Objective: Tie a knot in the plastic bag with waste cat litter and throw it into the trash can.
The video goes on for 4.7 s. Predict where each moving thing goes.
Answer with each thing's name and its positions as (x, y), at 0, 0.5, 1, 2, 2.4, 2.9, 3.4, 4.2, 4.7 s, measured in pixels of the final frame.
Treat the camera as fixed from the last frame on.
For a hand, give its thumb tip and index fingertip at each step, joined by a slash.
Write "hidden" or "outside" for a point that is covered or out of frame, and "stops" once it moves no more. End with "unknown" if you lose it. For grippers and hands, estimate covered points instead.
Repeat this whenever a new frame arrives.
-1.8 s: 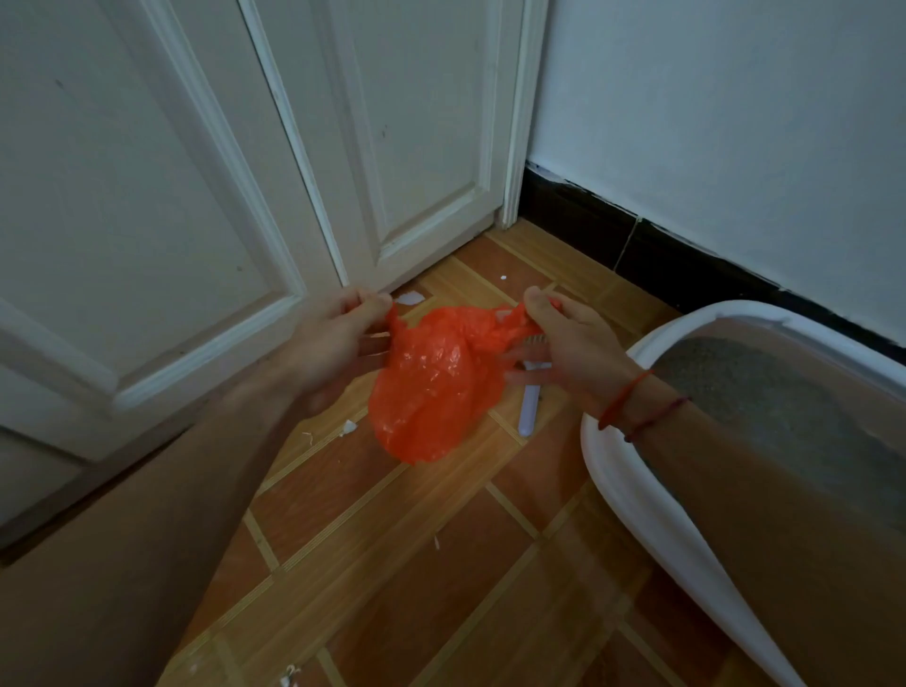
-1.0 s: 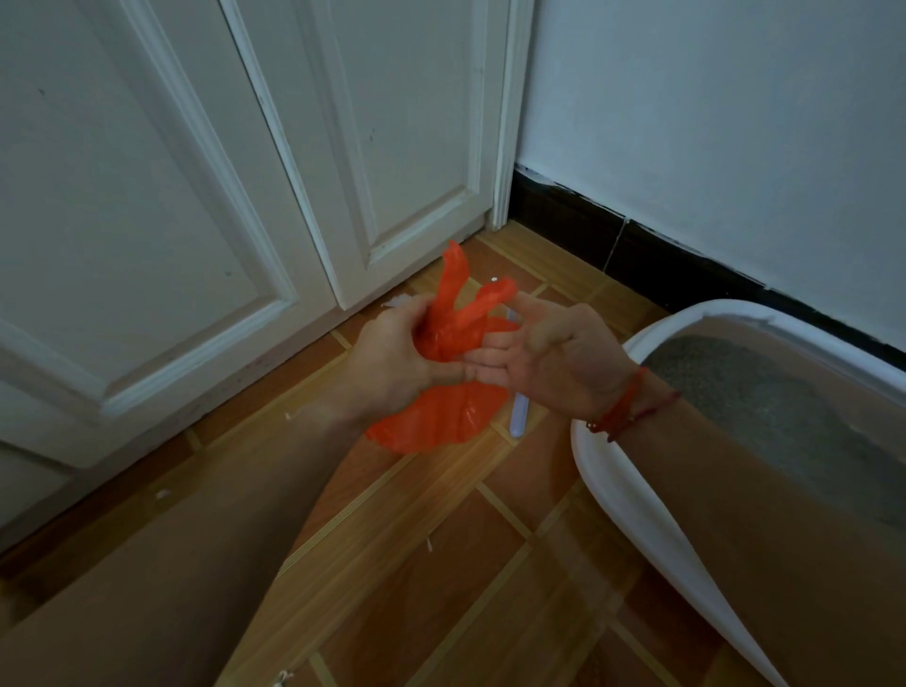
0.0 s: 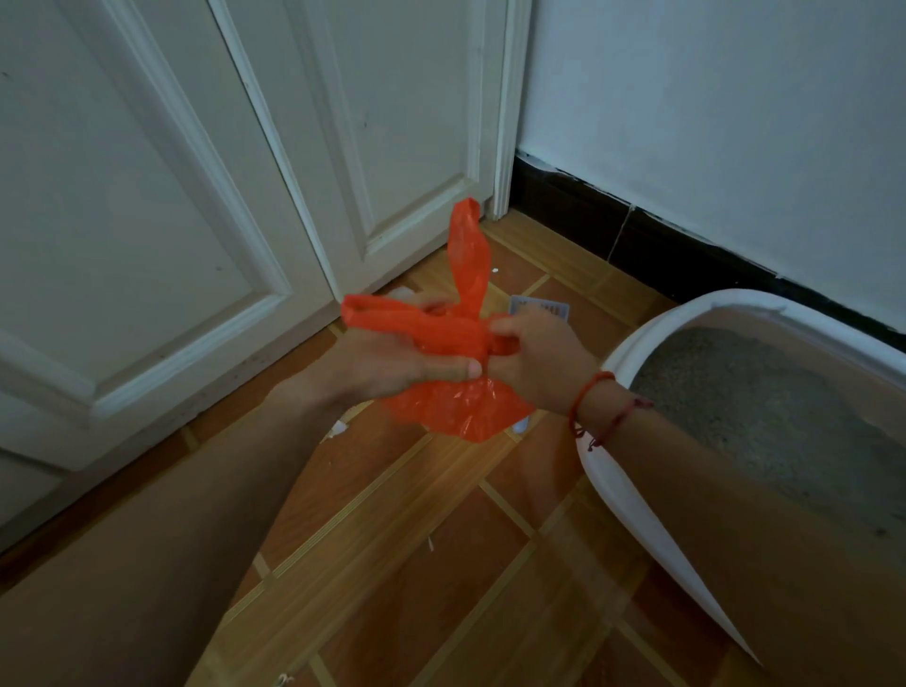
red plastic waste bag: (456, 380) (471, 372) (503, 280) hidden hidden hidden hidden hidden hidden
left hand: (486, 367)/(482, 313) (456, 345)/(463, 353) (467, 208)/(476, 222) unknown
right hand: (463, 359)/(478, 367) (465, 359)/(479, 319) (535, 247)/(542, 230) unknown

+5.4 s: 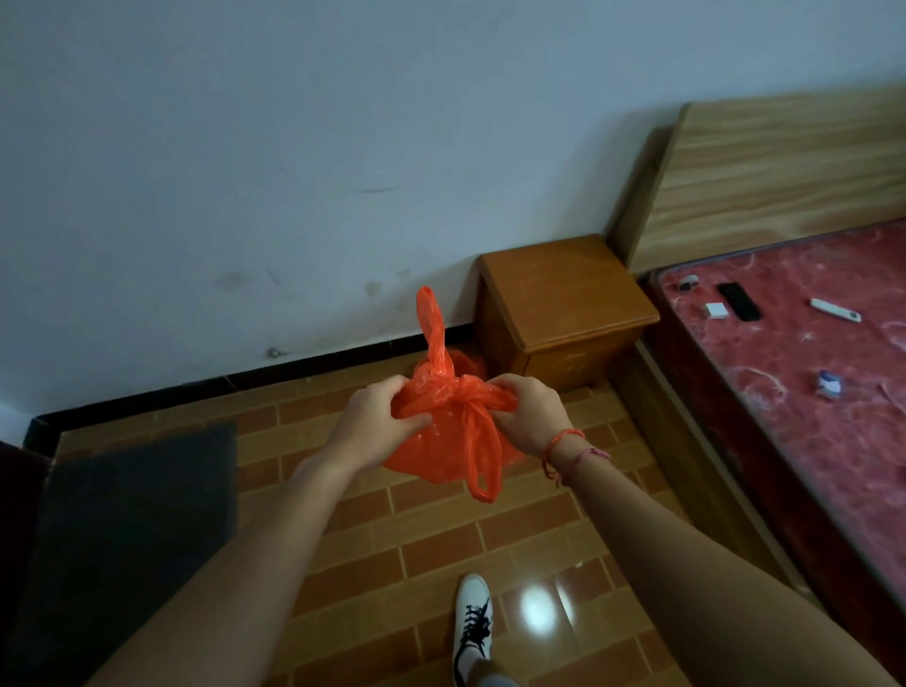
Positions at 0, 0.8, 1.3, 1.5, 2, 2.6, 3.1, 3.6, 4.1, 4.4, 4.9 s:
red plastic waste bag: (450, 425) (454, 299) (451, 307) (452, 327) (444, 366) (444, 378) stops
left hand: (434, 415)/(424, 397) (445, 300)/(436, 289) (443, 306)/(438, 301) (444, 327)/(442, 320) (438, 365)/(437, 357) (435, 376)/(434, 373) (435, 333)/(430, 334) (427, 225)/(407, 218) (418, 142)/(389, 139) (404, 131)/(370, 129) (274, 165)/(214, 160)
right hand: (476, 406)/(481, 392) (470, 285)/(476, 286) (466, 303)/(466, 296) (464, 327)/(464, 319) (454, 369)/(453, 359) (451, 382)/(455, 370) (450, 338)/(455, 328) (450, 235)/(456, 227) (461, 147)/(465, 128) (447, 134)/(448, 114) (320, 150)/(309, 120)

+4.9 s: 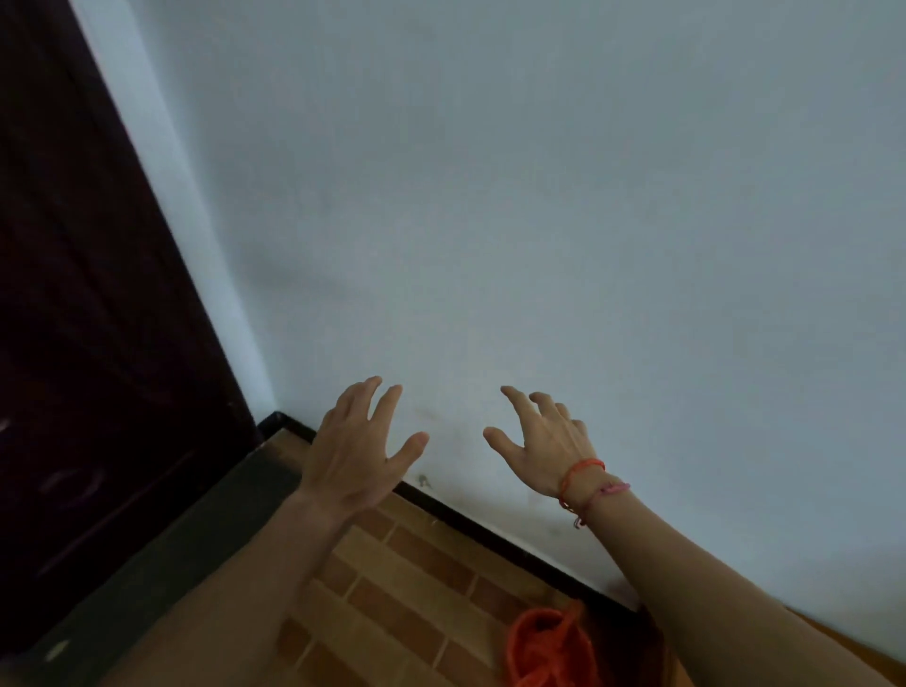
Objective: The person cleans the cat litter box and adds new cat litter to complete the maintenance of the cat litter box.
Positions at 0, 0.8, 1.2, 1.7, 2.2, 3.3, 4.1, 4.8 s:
left hand: (424, 432)/(397, 390) outside unknown
right hand: (490, 425)/(506, 385) outside outside unknown

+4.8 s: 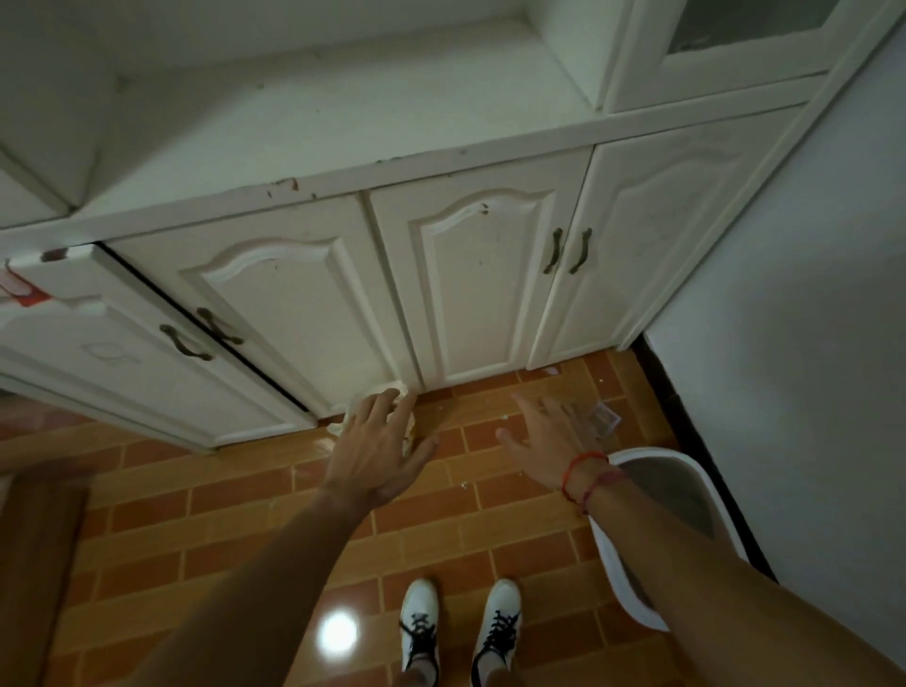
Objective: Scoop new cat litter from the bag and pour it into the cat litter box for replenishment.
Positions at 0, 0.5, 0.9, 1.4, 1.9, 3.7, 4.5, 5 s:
white cat litter bag: (379, 414) (379, 414) (379, 414) (381, 421) (383, 423) (529, 454) (539, 456) (543, 459)
red paper cup: hidden (375, 419) (375, 419) (375, 419) (376, 419) (533, 447) (523, 453) (518, 461)
left hand: (436, 434)/(411, 399) (370, 402)/(355, 391) (345, 414)/(333, 407) (348, 420)/(336, 418) (345, 410)/(351, 420) (505, 421)/(511, 431) stops
right hand: (499, 431)/(511, 396) (428, 393)/(446, 370) (400, 399)/(415, 386) (396, 395)/(404, 397) (407, 395)/(402, 400) (580, 442)/(573, 450) (525, 461)/(531, 459) (510, 455)/(528, 457)

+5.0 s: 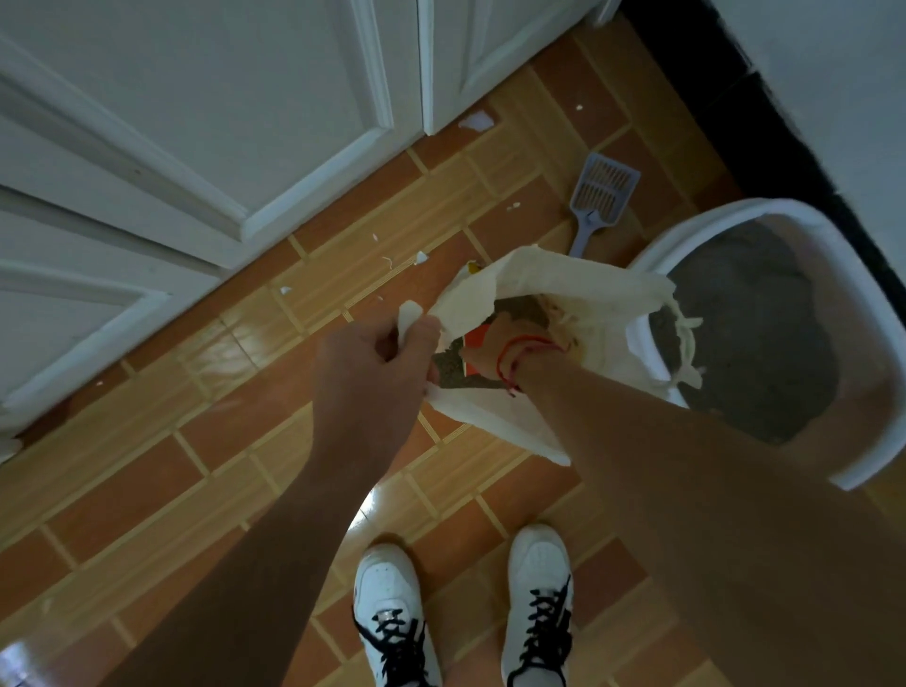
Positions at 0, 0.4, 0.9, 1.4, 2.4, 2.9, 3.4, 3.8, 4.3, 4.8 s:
white cat litter bag: (545, 340) (538, 345) (526, 353) (543, 358) (569, 382) (621, 377) (613, 366) (612, 371) (602, 380) (558, 405)
red paper cup: (481, 344) (495, 340) (482, 339) (474, 346) (678, 321) (856, 363) (899, 431) outside outside (734, 339)
left hand: (430, 315)/(440, 355) (421, 335)/(433, 363) (421, 344)/(427, 371) (436, 353)/(447, 381) (476, 382)/(508, 412) (574, 380)/(612, 402) (594, 373)/(617, 388) (596, 377)/(616, 381) (554, 376)/(573, 396) (465, 385)/(499, 417)
right hand: (462, 348)/(500, 331) (470, 345)/(520, 319) (455, 346)/(513, 309) (455, 339)/(507, 313) (733, 339)/(704, 291) (894, 356)/(862, 356) (888, 418)/outside outside outside (736, 399)/(810, 291)

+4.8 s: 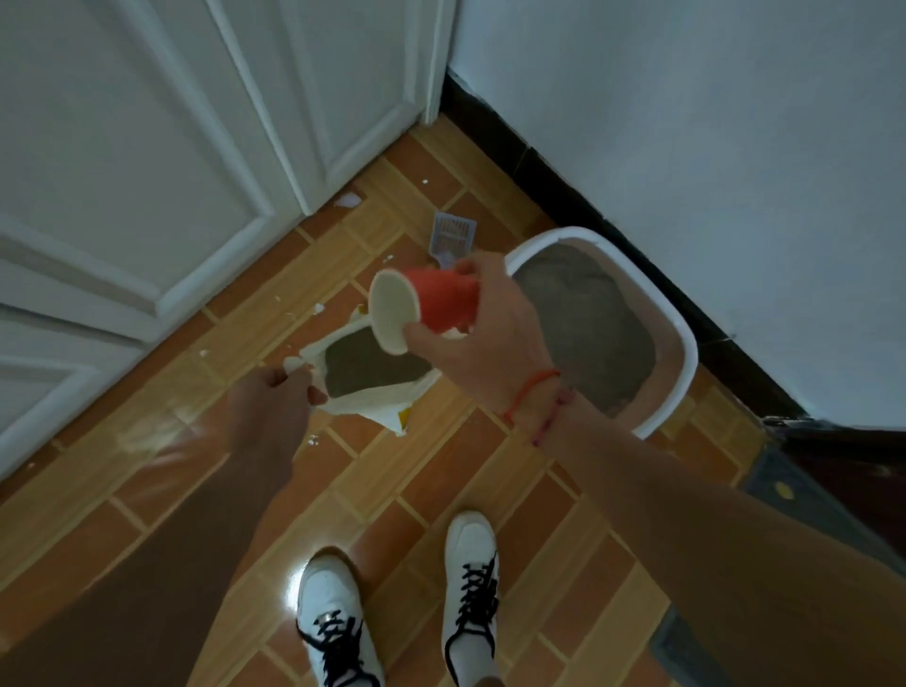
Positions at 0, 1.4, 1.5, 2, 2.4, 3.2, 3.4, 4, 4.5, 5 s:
white cat litter bag: (371, 371) (346, 356) (346, 357) (362, 357) (369, 366) (410, 353) (418, 346) (425, 343) (420, 344) (397, 358)
red paper cup: (422, 306) hidden hidden (347, 360) (354, 348) (612, 348) (650, 357) (704, 339) (671, 333) (516, 255)
left hand: (310, 369)/(328, 381) (293, 383)/(300, 394) (294, 382)/(300, 395) (287, 377)/(299, 381) (309, 371)/(321, 373) (407, 370)/(423, 374) (424, 363)/(431, 370) (437, 363)/(443, 374) (429, 365)/(437, 371) (358, 363)/(375, 374)
right hand: (404, 329)/(443, 276) (341, 373)/(362, 354) (338, 375)/(361, 356) (352, 347)/(355, 344) (367, 341)/(353, 326) (608, 344)/(617, 338) (633, 366)/(650, 352) (683, 353)/(718, 329) (650, 338)/(694, 317) (513, 269)/(548, 233)

